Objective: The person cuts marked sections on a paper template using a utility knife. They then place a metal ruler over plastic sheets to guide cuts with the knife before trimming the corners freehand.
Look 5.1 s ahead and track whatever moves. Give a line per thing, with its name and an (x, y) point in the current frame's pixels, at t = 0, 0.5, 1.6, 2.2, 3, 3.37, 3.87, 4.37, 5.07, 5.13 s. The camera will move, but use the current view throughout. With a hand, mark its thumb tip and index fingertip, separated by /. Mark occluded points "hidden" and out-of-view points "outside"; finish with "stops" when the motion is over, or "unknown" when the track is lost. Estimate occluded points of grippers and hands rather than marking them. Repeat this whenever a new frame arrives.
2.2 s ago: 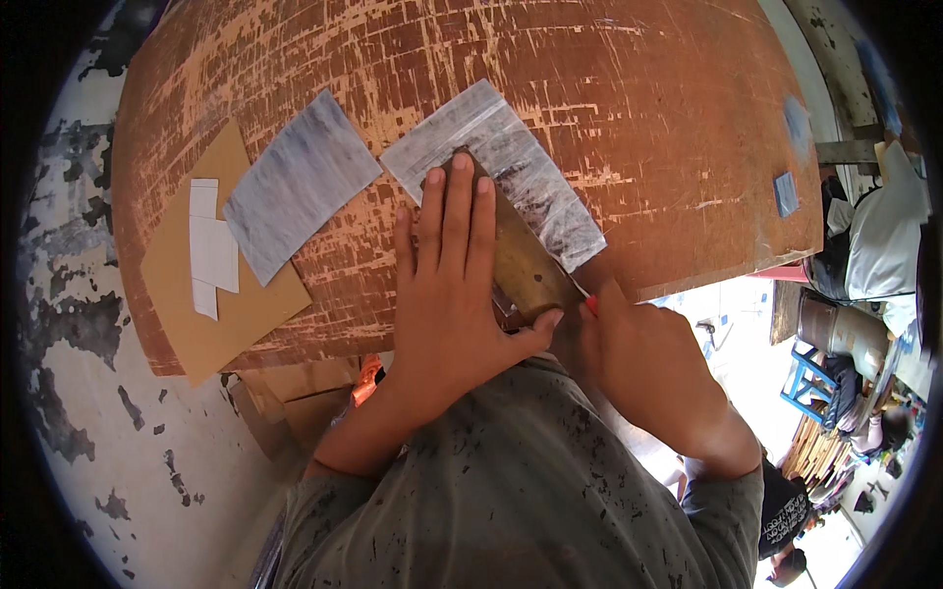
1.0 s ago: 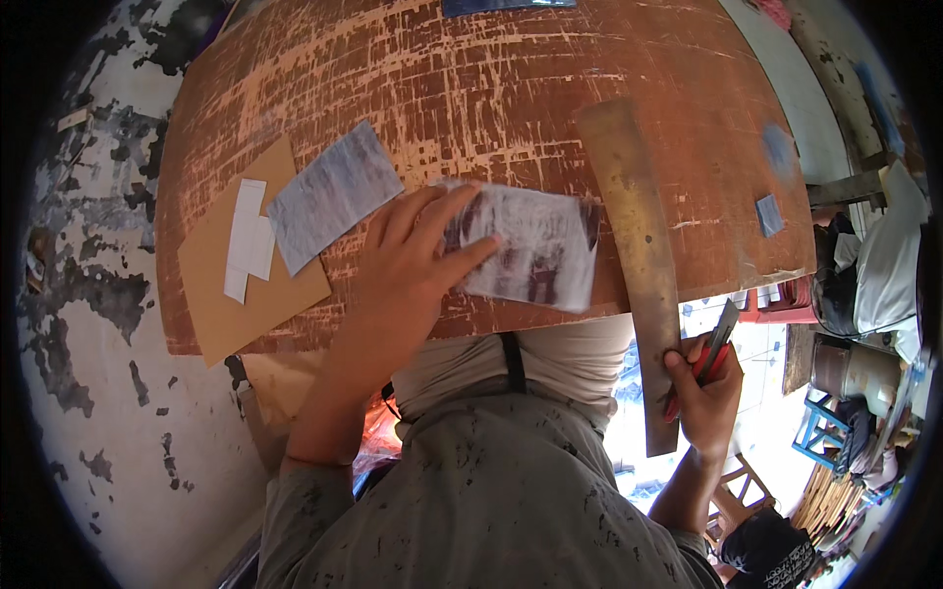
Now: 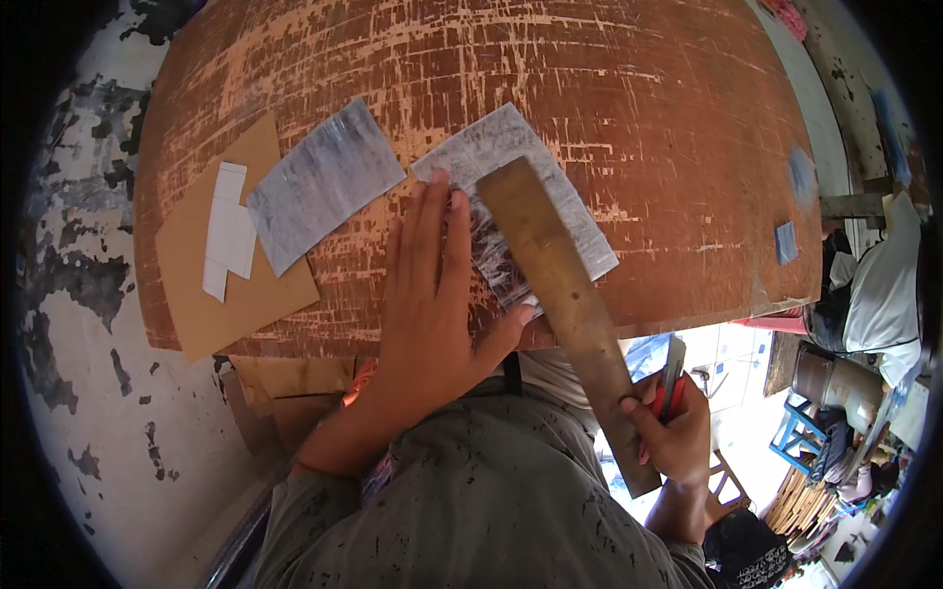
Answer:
red utility knife: (665, 395) (649, 406) (648, 403) (589, 324) (585, 335) (605, 354) (575, 311) (600, 354) (576, 315) (582, 326)
brass-colored metal ruler: (579, 320) (552, 341) (544, 339) (547, 326) stops
left hand: (523, 307)/(467, 197) (532, 330)/(494, 219) (541, 338)/(497, 221) stops
right hand: (624, 405)/(644, 400) (607, 420)/(626, 415) (614, 416)/(626, 410) (577, 338)/(601, 342) (577, 355)/(605, 361) (593, 366)/(620, 372) (565, 325)/(590, 324) (591, 368)/(616, 374) (566, 330)/(589, 328) (575, 343)/(598, 342)

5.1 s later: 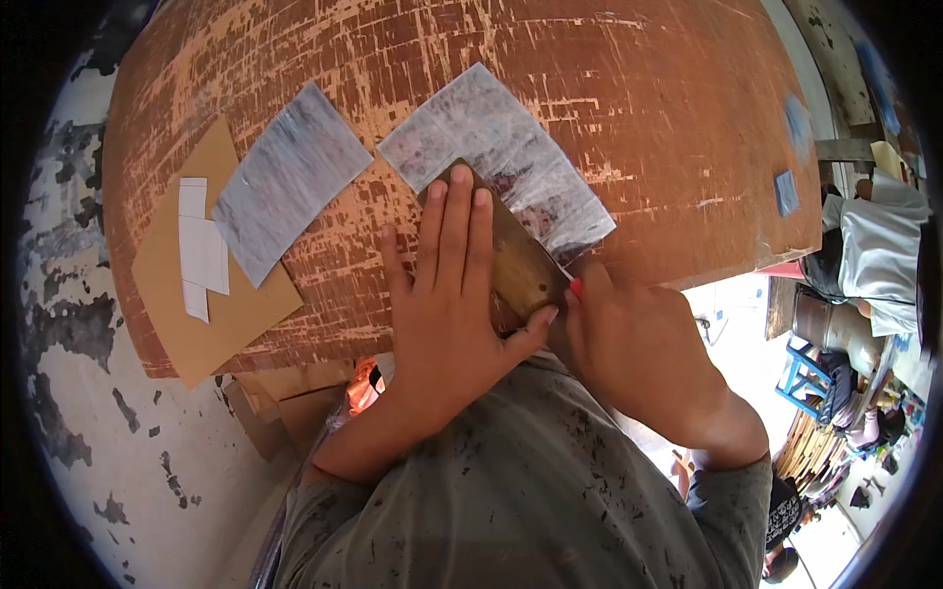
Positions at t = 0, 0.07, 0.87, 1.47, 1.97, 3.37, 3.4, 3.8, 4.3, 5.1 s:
red utility knife: (576, 287) (583, 297) (651, 359) (770, 105) (743, 73) (586, 337) (586, 338) (570, 330) (570, 325) (544, 316)
brass-colored metal ruler: (545, 300) (545, 300) (557, 315) (730, 91) (710, 43) (723, 72) stops
left hand: (538, 309)/(475, 191) (538, 310)/(474, 192) (534, 312)/(478, 202) (352, 299)/(342, 292) (358, 293)/(347, 288) (529, 194)/(554, 104) (524, 196)/(548, 105) (556, 210)/(598, 126) (569, 202)/(598, 127) (557, 221)/(595, 125)
right hand: (567, 305)/(591, 299) (578, 316)/(601, 312) (608, 374)/(630, 364) (741, 99)/(755, 104) (725, 76)/(740, 73) (567, 344)/(575, 329) (565, 344)/(573, 327) (551, 345)/(558, 332) (551, 339)/(565, 331) (528, 331)/(553, 322)

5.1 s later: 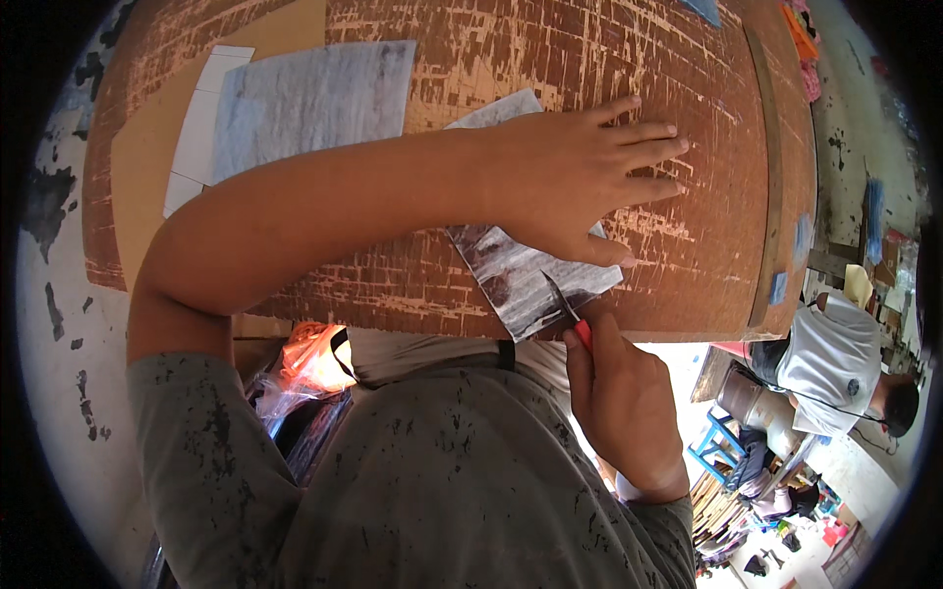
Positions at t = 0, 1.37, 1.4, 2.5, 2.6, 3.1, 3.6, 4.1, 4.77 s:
red utility knife: (582, 331) (585, 354) (585, 354) (579, 330) (578, 331) (573, 333) (583, 344) (608, 363) (582, 338)
left hand: (618, 250)/(678, 183) (605, 267)/(674, 186) (605, 267)/(674, 186) unknown
right hand: (565, 342)/(587, 339) (572, 362)/(596, 369) (572, 363)/(596, 368) (567, 342)/(587, 349) (565, 345)/(586, 345) (563, 341)/(586, 352) (573, 354)/(593, 359) (589, 371)/(611, 371) (569, 346)/(590, 355)

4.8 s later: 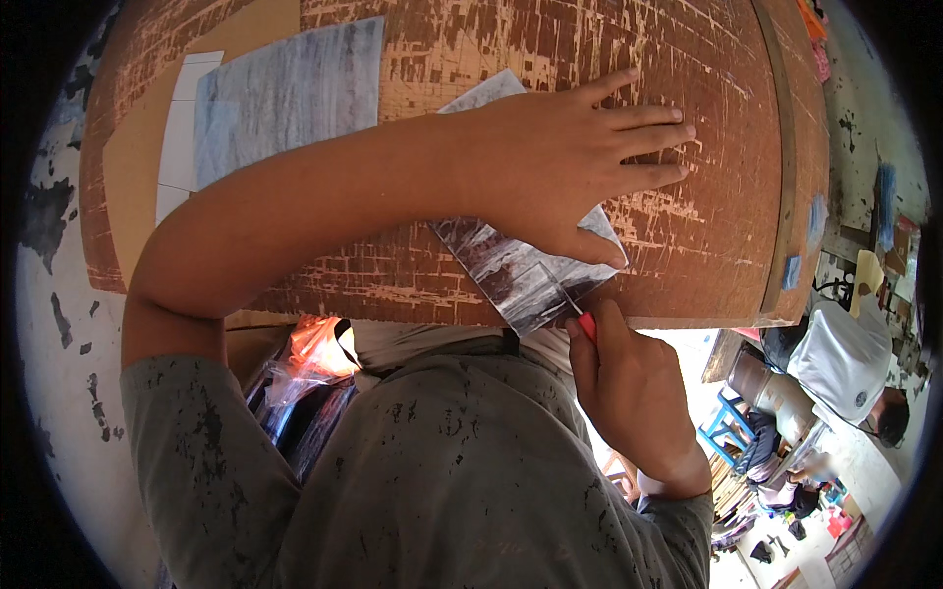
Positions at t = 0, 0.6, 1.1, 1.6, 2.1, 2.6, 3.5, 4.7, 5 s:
red utility knife: (586, 324) (584, 319) (594, 333) (639, 362) (653, 350) (642, 338) (581, 292) (570, 286) (581, 301)
clear plastic sheet stack: (520, 212) (520, 212) (520, 212) (507, 219) (576, 173) (490, 216) (475, 243) stops
right hand: (573, 333)/(596, 342) (575, 331)/(597, 331) (585, 343)/(603, 343) (624, 368)/(633, 366) (628, 351)/(630, 350) (618, 342)/(623, 330) (569, 304)/(593, 310) (563, 295)/(587, 298) (573, 307)/(599, 316)

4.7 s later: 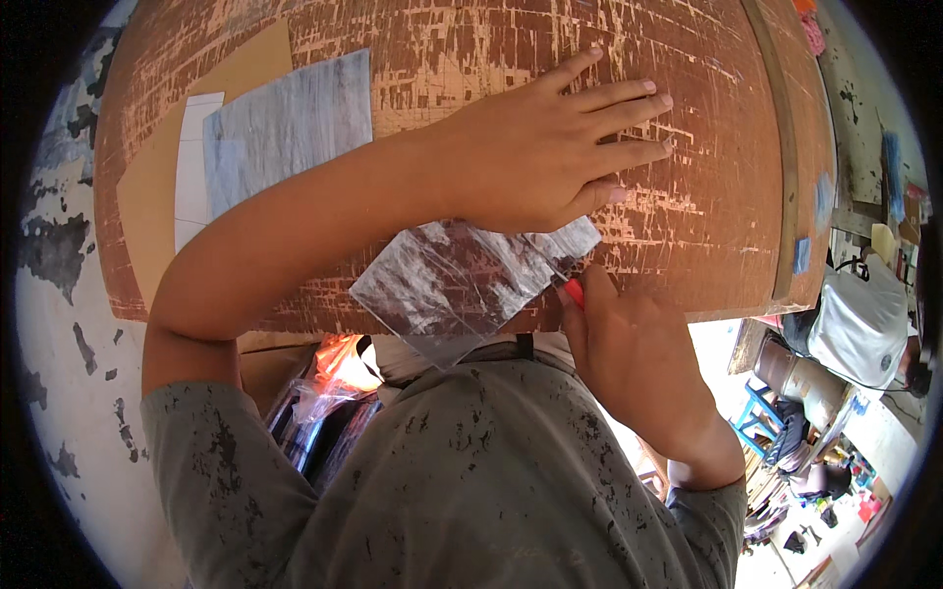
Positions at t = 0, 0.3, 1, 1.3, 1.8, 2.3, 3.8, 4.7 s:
red utility knife: (573, 290) (586, 304) (606, 319) (579, 304) (576, 291) (570, 286) (588, 293) (579, 290)
right hand: (567, 300)/(591, 300) (578, 310)/(605, 318) (601, 330)/(616, 323) (566, 315)/(592, 318) (563, 303)/(583, 303) (560, 299)/(588, 303) (575, 306)/(593, 296) (577, 304)/(595, 302)

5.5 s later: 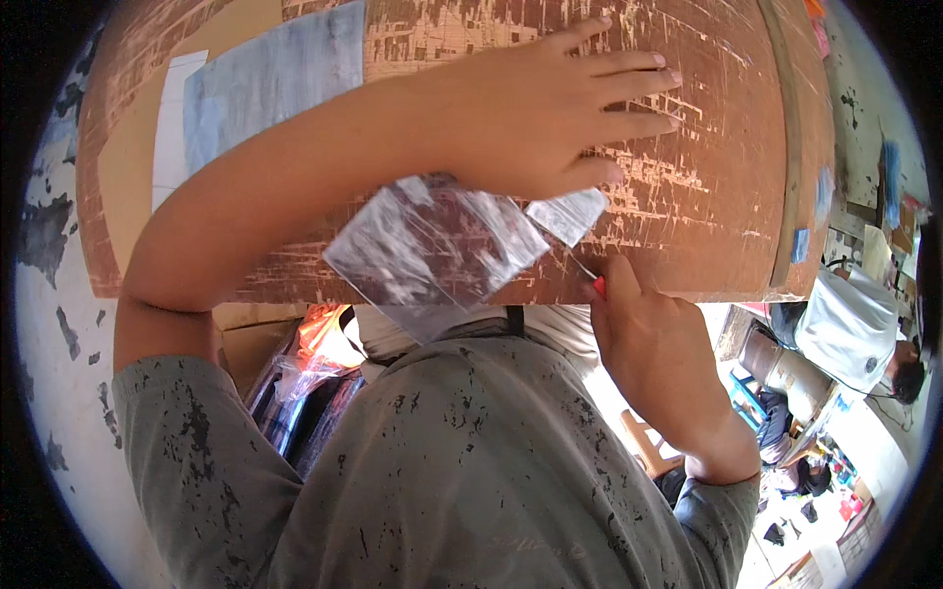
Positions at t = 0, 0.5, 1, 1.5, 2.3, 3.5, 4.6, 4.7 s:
red utility knife: (598, 286) (607, 291) (584, 274) (575, 268) (596, 287) (591, 286) (645, 283) (654, 282)
small plastic corner offcut: (567, 212) (567, 212) (595, 192) stops
left hand: (617, 161)/(663, 116) (616, 161)/(661, 122) (628, 168)/(662, 113) (619, 160)/(659, 113) (621, 154)/(661, 113) (628, 157)/(665, 99) (622, 143)/(682, 110) (624, 135)/(682, 107)
right hand: (597, 297)/(617, 295) (594, 301)/(618, 303) (570, 285)/(595, 287) (566, 279)/(592, 286) (580, 297)/(603, 301) (582, 295)/(605, 300) (623, 291)/(640, 298) (630, 288)/(647, 297)

